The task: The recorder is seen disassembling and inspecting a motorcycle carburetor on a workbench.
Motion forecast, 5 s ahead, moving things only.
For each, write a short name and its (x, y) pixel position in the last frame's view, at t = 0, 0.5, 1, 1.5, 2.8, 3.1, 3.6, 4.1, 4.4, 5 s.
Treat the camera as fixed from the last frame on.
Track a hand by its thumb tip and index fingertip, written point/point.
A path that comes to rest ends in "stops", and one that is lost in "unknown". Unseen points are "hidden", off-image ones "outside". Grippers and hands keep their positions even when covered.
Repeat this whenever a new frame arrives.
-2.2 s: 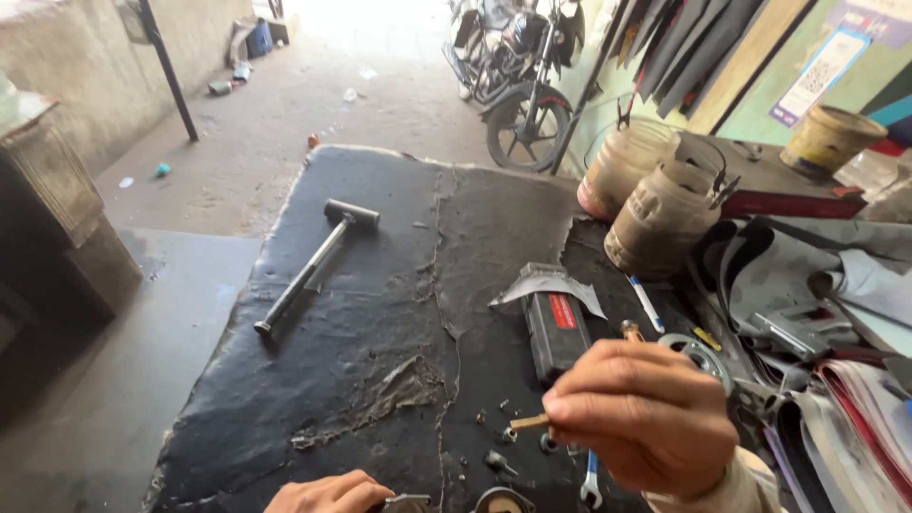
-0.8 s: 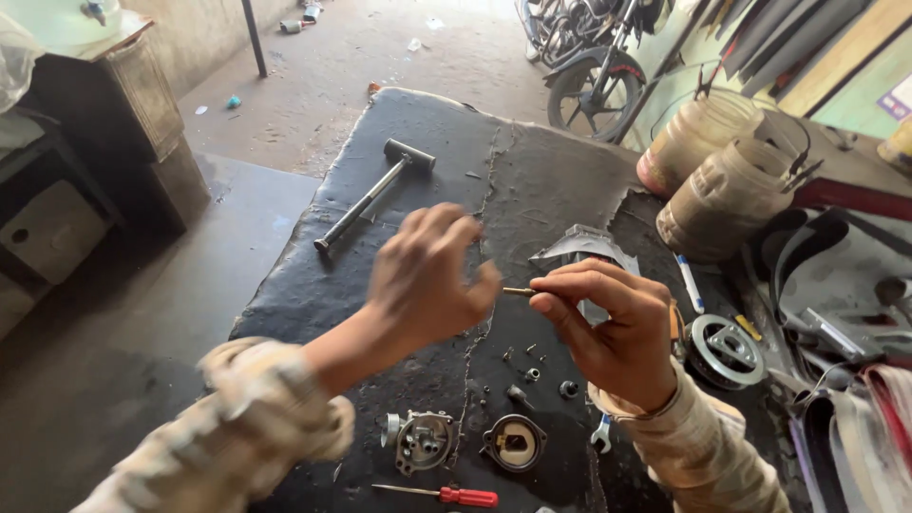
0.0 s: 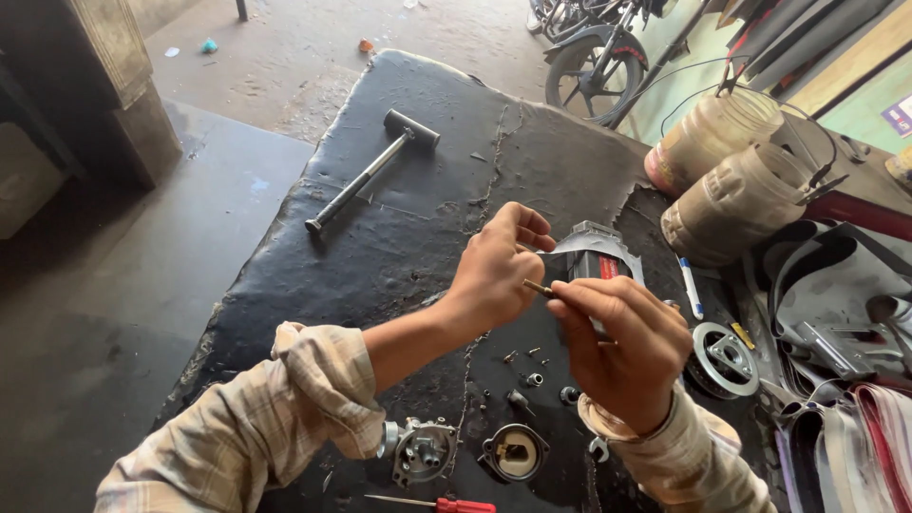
brass jet tube: (539, 288) (540, 298) (539, 307) (538, 297) (530, 310) (519, 327) (461, 380) (423, 420) (419, 414) (418, 405)
metal carburetor body: (422, 450) (422, 450) (422, 450) (422, 450) (422, 450) (422, 450) (422, 450) (433, 422) stops
left hand: (522, 262)/(539, 230) (517, 254)/(531, 223) (518, 256)/(532, 225) (520, 260)/(532, 225) (515, 275)/(531, 237) (541, 264)/(544, 244) (387, 444)/(406, 383) (387, 456)/(420, 390) (392, 450)/(413, 387) (399, 448)/(416, 383)
right hand: (550, 294)/(562, 285) (561, 300)/(549, 311) (561, 300)/(553, 324) (555, 307)/(553, 302) (537, 324)/(554, 316) (533, 330)/(545, 317) (480, 386)/(489, 372) (442, 426)/(435, 420) (435, 422)/(430, 412) (438, 412)/(426, 400)

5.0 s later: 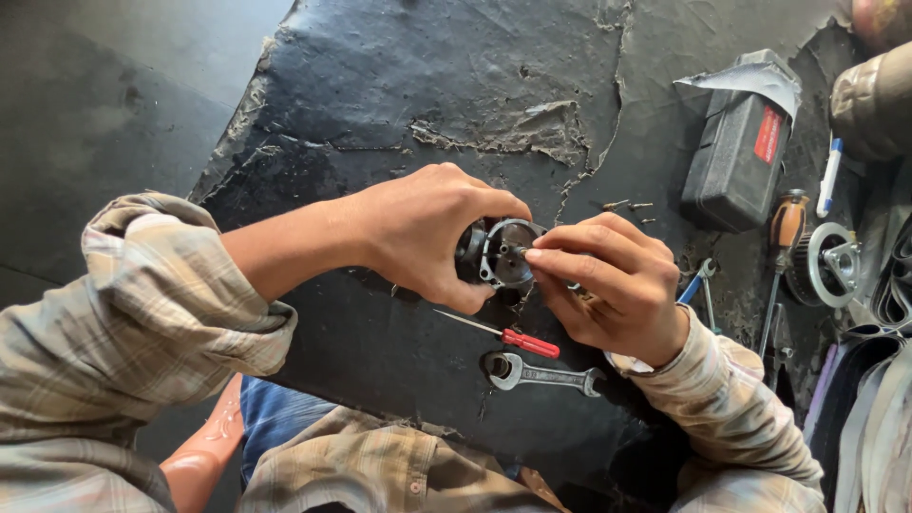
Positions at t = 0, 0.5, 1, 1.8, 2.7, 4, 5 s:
brass jet tube: (519, 252) (523, 234) (530, 233) (516, 232) stops
metal carburetor body: (502, 252) (503, 242) (502, 235) (492, 231) stops
red-handled screwdriver: (510, 336) (510, 336) (597, 321) (641, 172) (603, 173) (599, 184) (608, 192)
left hand: (483, 293)/(518, 221) (483, 283)/(514, 217) (494, 270)/(517, 212) (471, 266)/(516, 217) stops
right hand: (539, 266)/(535, 252) (545, 341)/(560, 314) (637, 355)/(640, 329) (719, 145)/(786, 62) (664, 158)/(683, 103) (634, 172)/(661, 123) (634, 171)/(670, 139)

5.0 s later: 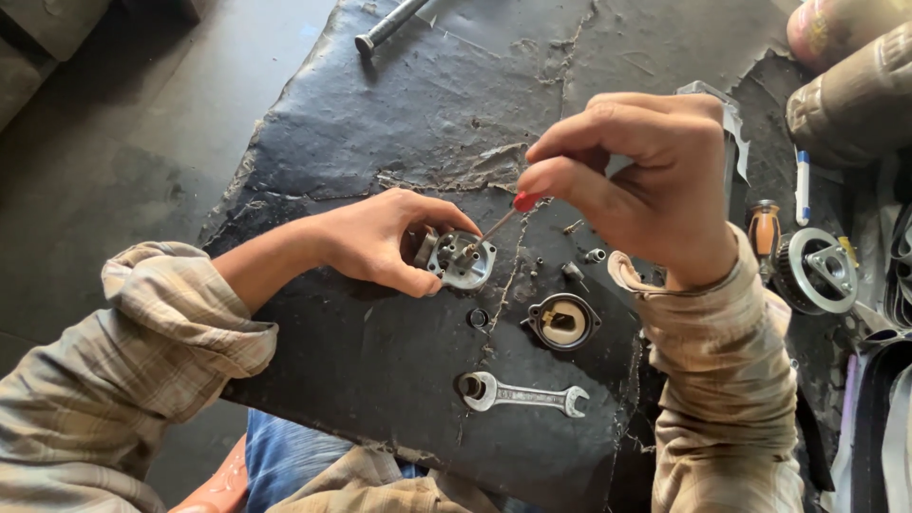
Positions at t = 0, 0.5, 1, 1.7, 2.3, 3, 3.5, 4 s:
right hand: (519, 173)/(539, 145) (537, 175)/(570, 197) (525, 217)/(534, 163) (543, 189)/(536, 192) (512, 204)/(504, 173) (544, 208)/(540, 160) (526, 188)/(512, 127) (528, 193)/(510, 130)

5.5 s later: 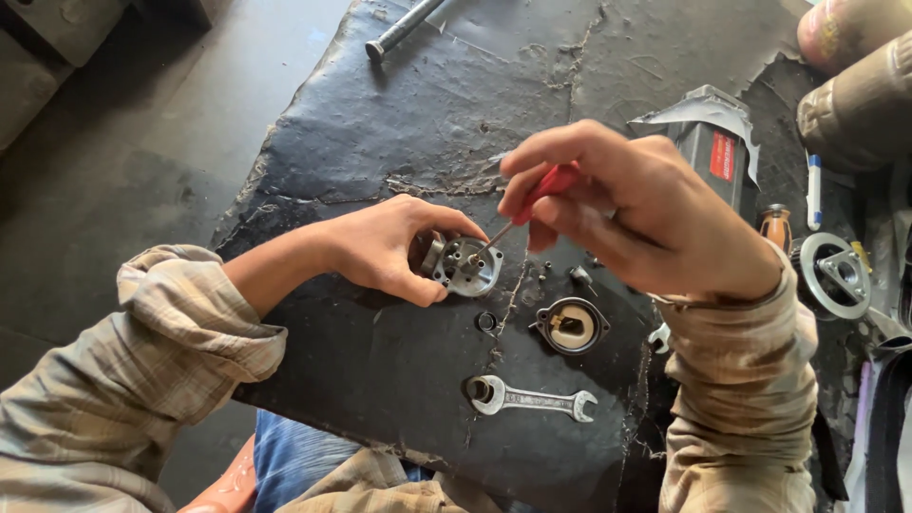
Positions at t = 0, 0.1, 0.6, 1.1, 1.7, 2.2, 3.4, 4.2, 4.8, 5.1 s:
red-handled screwdriver: (524, 211) (523, 210) (550, 209) (521, 217) (729, 119) hidden hidden hidden hidden hidden
right hand: (539, 219)/(518, 194) (535, 209)/(528, 174) (516, 222)/(517, 196) (524, 226)/(538, 195) (648, 173)/(667, 111) (634, 250)/(644, 236) (626, 262)/(634, 244) (643, 262)/(639, 249) (631, 266)/(633, 238) (607, 328)/(597, 287)

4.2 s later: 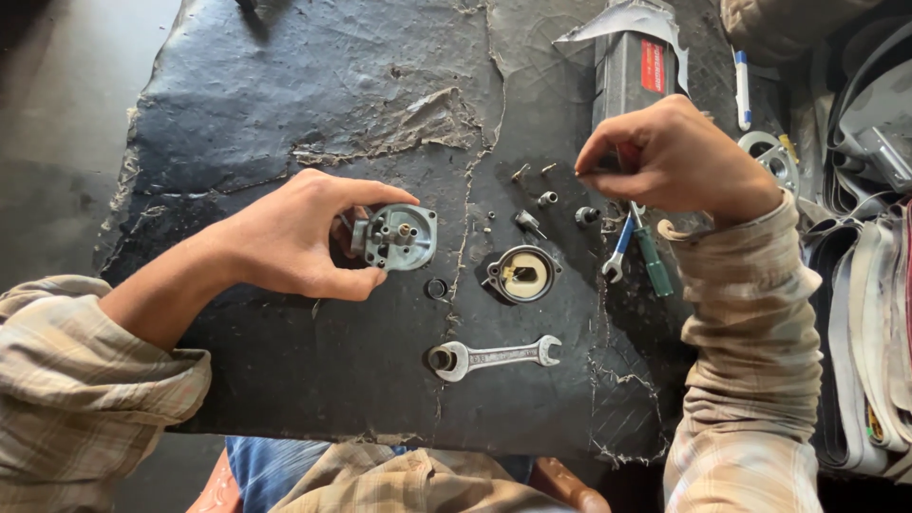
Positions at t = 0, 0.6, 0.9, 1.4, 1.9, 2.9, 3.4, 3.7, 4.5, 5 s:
brass jet tube: (403, 229) (403, 228) (401, 226) (403, 229) (403, 233) (403, 242) (401, 243) stops
metal carburetor body: (396, 237) (396, 233) (394, 233) (395, 235) (395, 238) (401, 246) (400, 246) (400, 253) stops
round float bowl with cream float: (523, 274) (523, 274) (523, 274) (538, 279) (552, 276) (567, 279) stops
small brass screw: (569, 182) (569, 182) (569, 182) (569, 182) (569, 182) (569, 182) (569, 182) (569, 182) (569, 182) (577, 203)
right hand: (588, 182)/(583, 168) (577, 188)/(576, 156) (557, 263)/(542, 220) (543, 317)/(550, 259) (553, 316)/(563, 255) (699, 218)/(721, 162) (652, 179)/(650, 148) (599, 190)/(596, 164) (583, 201)/(576, 180) (586, 207)/(579, 194)

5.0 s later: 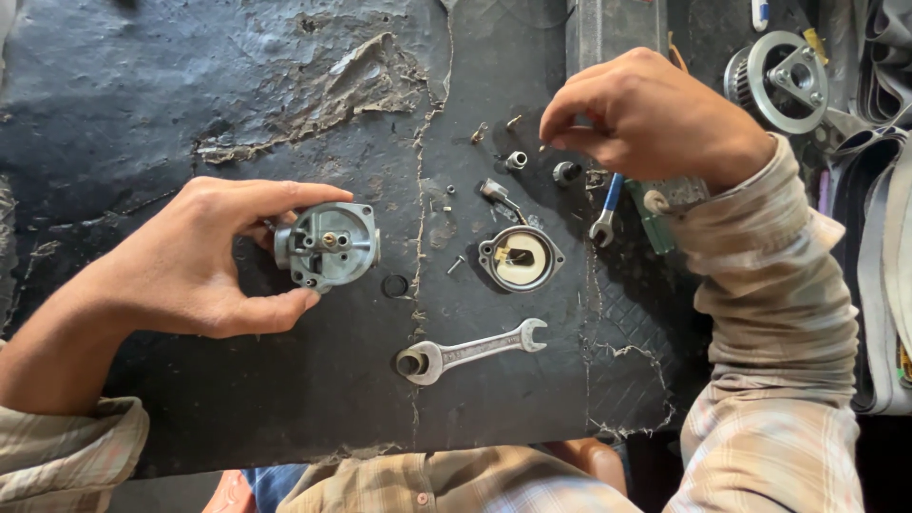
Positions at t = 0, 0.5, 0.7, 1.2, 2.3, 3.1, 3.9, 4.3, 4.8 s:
brass jet tube: (329, 238) (330, 239) (329, 238) (330, 241) (275, 196) (295, 232) (313, 241) (321, 259) (328, 263)
metal carburetor body: (329, 244) (330, 244) (329, 244) (330, 246) (288, 202) (295, 233) (299, 240) (302, 249) (314, 252)
red-handled screwdriver: hidden (599, 126) hidden hidden (643, 176) (584, 197) (578, 212) (579, 211) (585, 221)
small brass screw: (543, 147) (545, 165) (536, 151) (525, 140) (508, 166) stops
small black and silver cap: (566, 172) (566, 172) (566, 172) (566, 172) (596, 215) (533, 225) (524, 234) (525, 232) (514, 234)
left hand: (296, 294)/(347, 201) (296, 297)/(343, 202) (297, 297)/(346, 201) (301, 298)/(349, 203) (276, 256)/(288, 157) (272, 280)/(293, 181) (287, 292)/(302, 192) (288, 299)/(315, 208) (293, 305)/(325, 213)
right hand: (555, 150)/(544, 135) (554, 165)/(543, 152) (548, 153)/(541, 140) (528, 144)/(529, 131) (613, 209)/(601, 196) (547, 218)/(533, 207) (539, 244)/(530, 220) (539, 243)/(532, 220) (545, 273)/(538, 211)

